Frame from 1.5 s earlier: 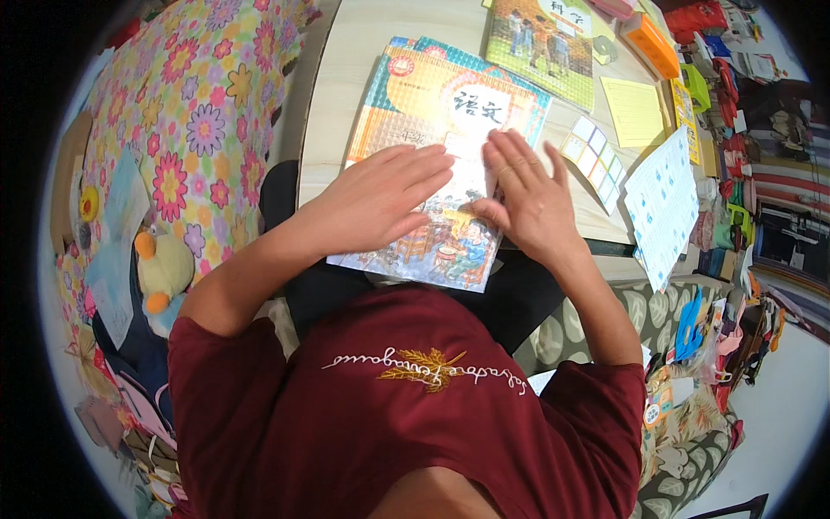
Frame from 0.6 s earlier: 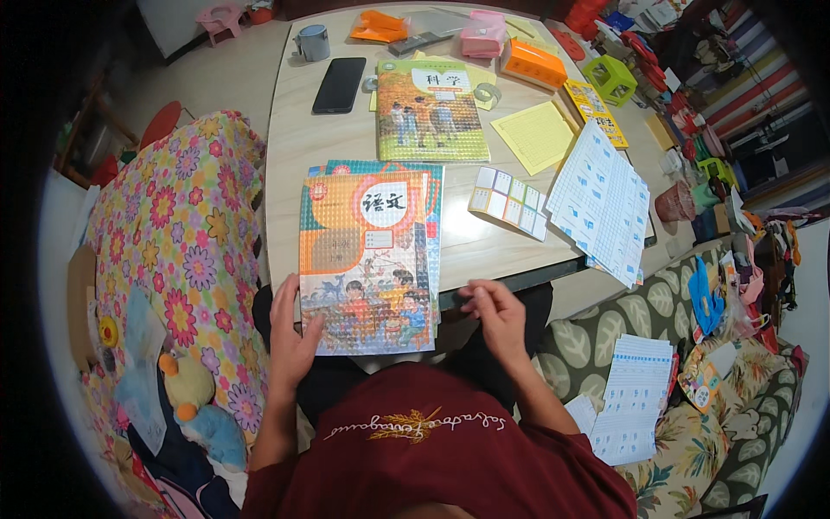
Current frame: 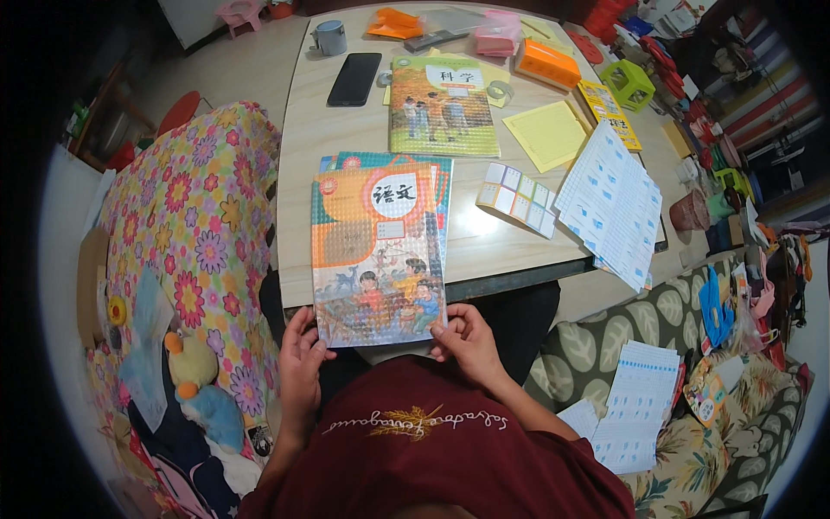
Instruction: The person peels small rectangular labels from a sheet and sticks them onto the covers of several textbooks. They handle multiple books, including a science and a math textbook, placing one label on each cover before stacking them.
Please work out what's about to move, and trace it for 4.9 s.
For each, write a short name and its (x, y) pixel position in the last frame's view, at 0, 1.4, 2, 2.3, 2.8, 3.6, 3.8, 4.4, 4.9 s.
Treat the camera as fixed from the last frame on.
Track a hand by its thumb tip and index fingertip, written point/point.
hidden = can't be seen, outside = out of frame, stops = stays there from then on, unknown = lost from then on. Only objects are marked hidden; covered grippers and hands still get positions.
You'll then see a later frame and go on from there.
orange Chinese textbook: (379, 254) (571, 213) (603, 210) (484, 229) (414, 253) (425, 265) (446, 207) (439, 118) (439, 118)
teal ethics textbook: (442, 182) (442, 182) (442, 182) (442, 182) (442, 182) (350, 256) (368, 203) (387, 109) (387, 109)
blue and green math textbook with pandas: (326, 163) (326, 163) (326, 163) (326, 163) (326, 163) (328, 259) (352, 257) (370, 258) (367, 254)
left hand: (324, 344)/(309, 310) (365, 326)/(364, 269) (366, 323)/(369, 281) (388, 344)/(394, 315) (327, 327)/(337, 320) (327, 317)/(340, 315) (332, 322)/(340, 313) (326, 322)/(331, 313) (282, 316)/(280, 303)
right hand: (435, 328)/(442, 315) (616, 276)/(609, 267) (636, 273)/(630, 267) (555, 292)/(541, 286) (478, 313)/(480, 309) (505, 310)/(491, 296) (536, 259)/(517, 249) (502, 134)/(506, 130) (532, 229)/(543, 213)

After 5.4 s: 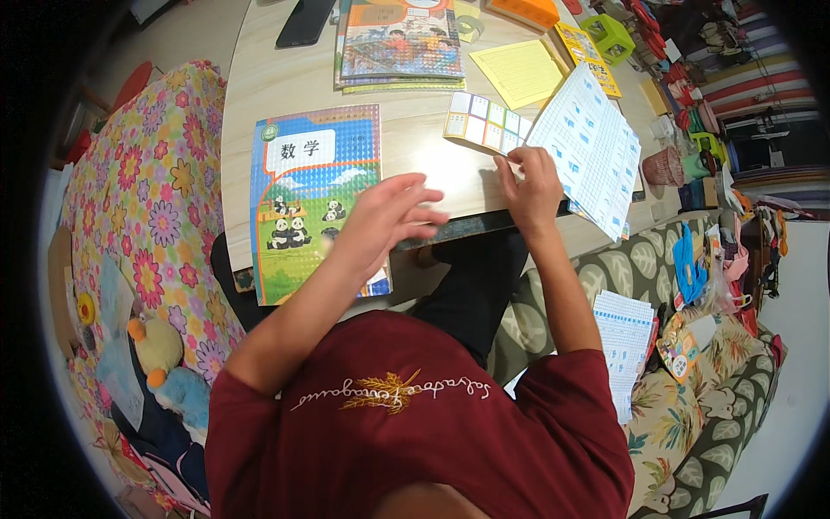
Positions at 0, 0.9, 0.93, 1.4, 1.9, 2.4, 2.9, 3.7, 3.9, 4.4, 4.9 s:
sheet of colored-border labels: (489, 126) (436, 186) (433, 194) (376, 213) (367, 218) (358, 213) (361, 214) (367, 208) (373, 205) (416, 197) (463, 171)
small white name label: hidden (458, 183) (453, 189) (406, 212) (396, 212) hidden hidden hidden hidden (465, 189) (522, 172)
left hand: (415, 185)/(423, 178) (402, 157)/(399, 135) (403, 170)/(404, 149) (380, 234)/(386, 209) (372, 228)/(381, 209) (372, 223)/(382, 214) (379, 231)/(389, 224) (388, 231)/(393, 224) (389, 229)/(393, 223) (409, 196)/(417, 192) (444, 188)/(426, 149)
right hand: (505, 160)/(512, 160) (496, 173)/(471, 185) (491, 175)/(468, 188) (419, 228)/(422, 217) (416, 226)/(421, 209) (395, 243)/(400, 219) (398, 238)/(400, 224) (411, 228)/(407, 221) (413, 227)/(412, 222) (486, 189)/(478, 189) (542, 173)/(526, 171)

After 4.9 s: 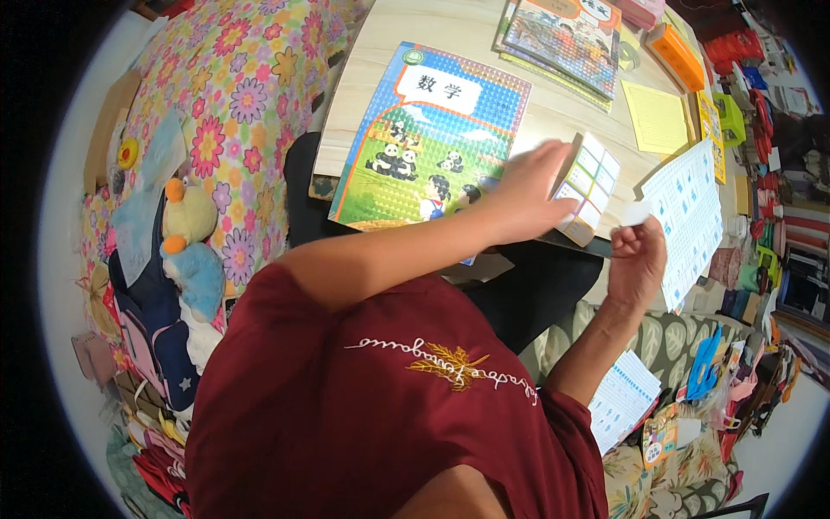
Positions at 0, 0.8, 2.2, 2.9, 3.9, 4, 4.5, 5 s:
small white name label: (635, 213) (470, 166) hidden (426, 185) (443, 125) (442, 126) (441, 125) (432, 117)
left hand: (566, 193)/(563, 149) (433, 179)/(434, 177) (400, 154)/(404, 147) (398, 169)/(414, 161) (382, 127)/(386, 119) (380, 130)/(386, 120) (385, 128)/(399, 115) (388, 124)/(422, 87)
right hand: (652, 223)/(639, 214) (488, 181)/(493, 171) (482, 163)/(464, 151) (439, 164)/(427, 169) (463, 117)/(466, 127) stops

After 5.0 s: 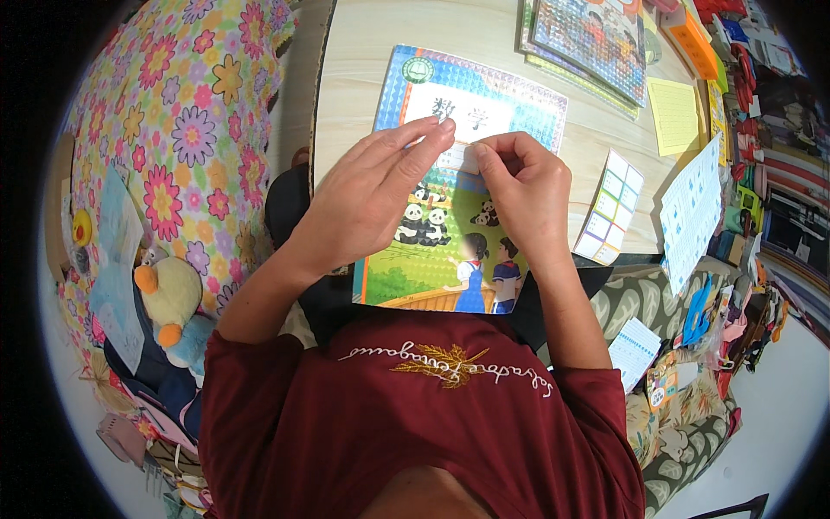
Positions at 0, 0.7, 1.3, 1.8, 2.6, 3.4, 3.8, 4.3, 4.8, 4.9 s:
blue and green math textbook with pandas: (458, 182) (458, 182) (458, 182) (458, 182) (453, 176) (416, 160) (404, 129) (424, 133) stops
sheet of colored-border labels: (610, 208) (610, 208) (610, 208) (610, 208) (610, 208) (601, 210) (610, 220) (616, 211) (586, 228) (578, 234)
small white name label: (456, 157) (464, 159) hidden hidden (446, 145) (419, 124) (399, 99) (427, 105) stops
left hand: (403, 174)/(449, 129) (413, 188)/(453, 154) (417, 202)/(446, 148) (375, 215)/(398, 163) (360, 285)/(353, 251) (346, 270)/(339, 236) (321, 238)/(308, 209) (379, 247)/(383, 221) (568, 244)/(583, 232) (563, 253)/(577, 239)
right hand: (484, 151)/(486, 154) (475, 201)/(492, 150) (430, 230)/(459, 148) (407, 235)/(438, 151) (501, 277)/(490, 272) (601, 253)/(612, 247) (614, 259)/(608, 248) (624, 252)/(618, 236) (592, 282)/(583, 256) (585, 286)/(575, 264)

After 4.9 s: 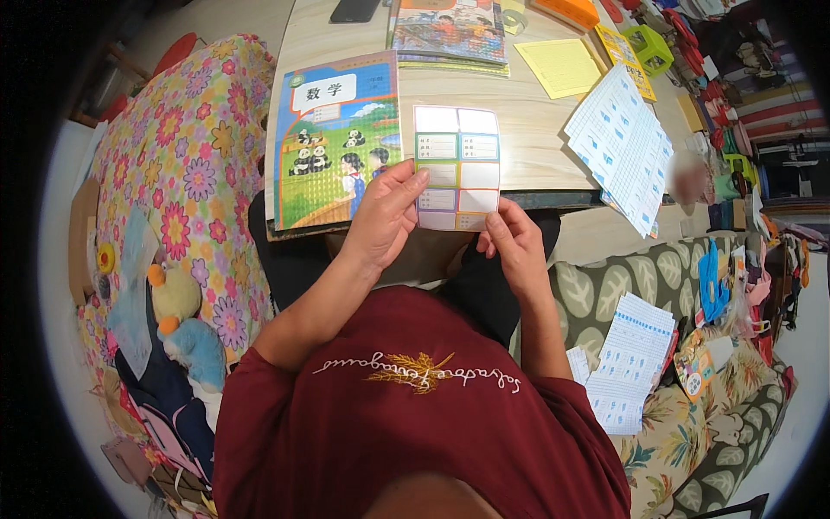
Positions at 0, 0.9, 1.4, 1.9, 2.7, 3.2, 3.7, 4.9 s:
blue and green math textbook with pandas: (337, 138) (337, 138) (337, 138) (345, 178) (453, 2) (451, 24) (461, 19) (423, 102)
sheet of colored-border labels: (458, 167) (468, 190) (508, 140) stops
small white name label: (326, 113) (326, 113) (326, 113) (326, 153) outside (444, 7) hidden hidden
left hand: (424, 170)/(444, 163) (422, 210)/(431, 197) (287, 210)/(270, 178) (280, 262)/(281, 241) (398, 34)/(403, 37) (401, 31)/(394, 37) (435, 18)/(434, 20) (340, 129)/(332, 84)
right hand: (487, 214)/(478, 203) (495, 191)/(489, 190) (455, 161)/(459, 143) (429, 228)/(428, 212) (514, 54)/(509, 54) (500, 47)/(510, 55) (494, 37)/(495, 48) (518, 85)/(494, 57)

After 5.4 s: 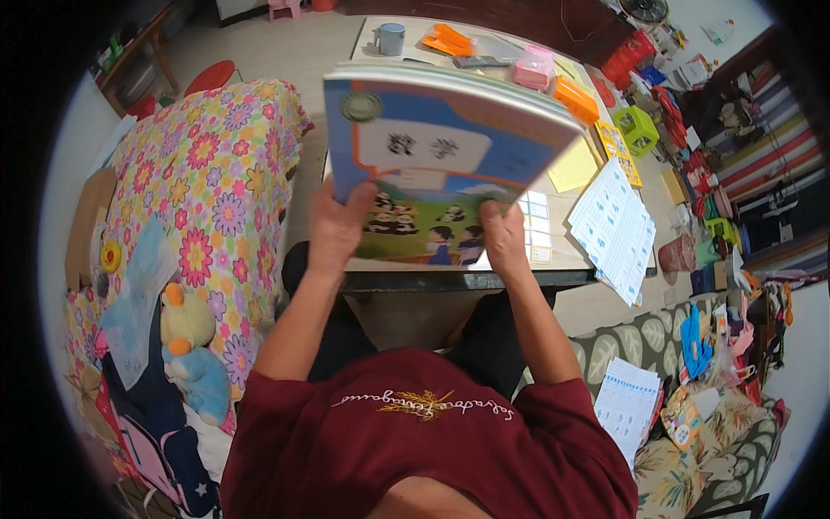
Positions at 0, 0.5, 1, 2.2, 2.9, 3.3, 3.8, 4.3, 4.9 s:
blue and green math textbook with pandas: (434, 182) (377, 205) (373, 207) (380, 206) stops
sheet of colored-border labels: (532, 227) (532, 227) (529, 222) (548, 138) (544, 142) (539, 141) (521, 140) (505, 143) (511, 130)
small white name label: (420, 179) (369, 178) (365, 178) stops
left hand: (373, 177)/(370, 177) (331, 184)/(345, 194) (324, 187)/(323, 166) (382, 245)/(388, 205) (352, 246)/(340, 198) (364, 296)/(328, 221) (359, 294)/(328, 229) (359, 294)/(328, 233) (363, 279)/(347, 219)
right hand: (482, 200)/(474, 185) (430, 212)/(424, 213) (514, 273)/(531, 244) (555, 169)/(571, 153) (509, 196)/(538, 171) (521, 159)/(567, 146) (515, 165)/(548, 138) (506, 169)/(544, 149) (494, 165)/(502, 152)

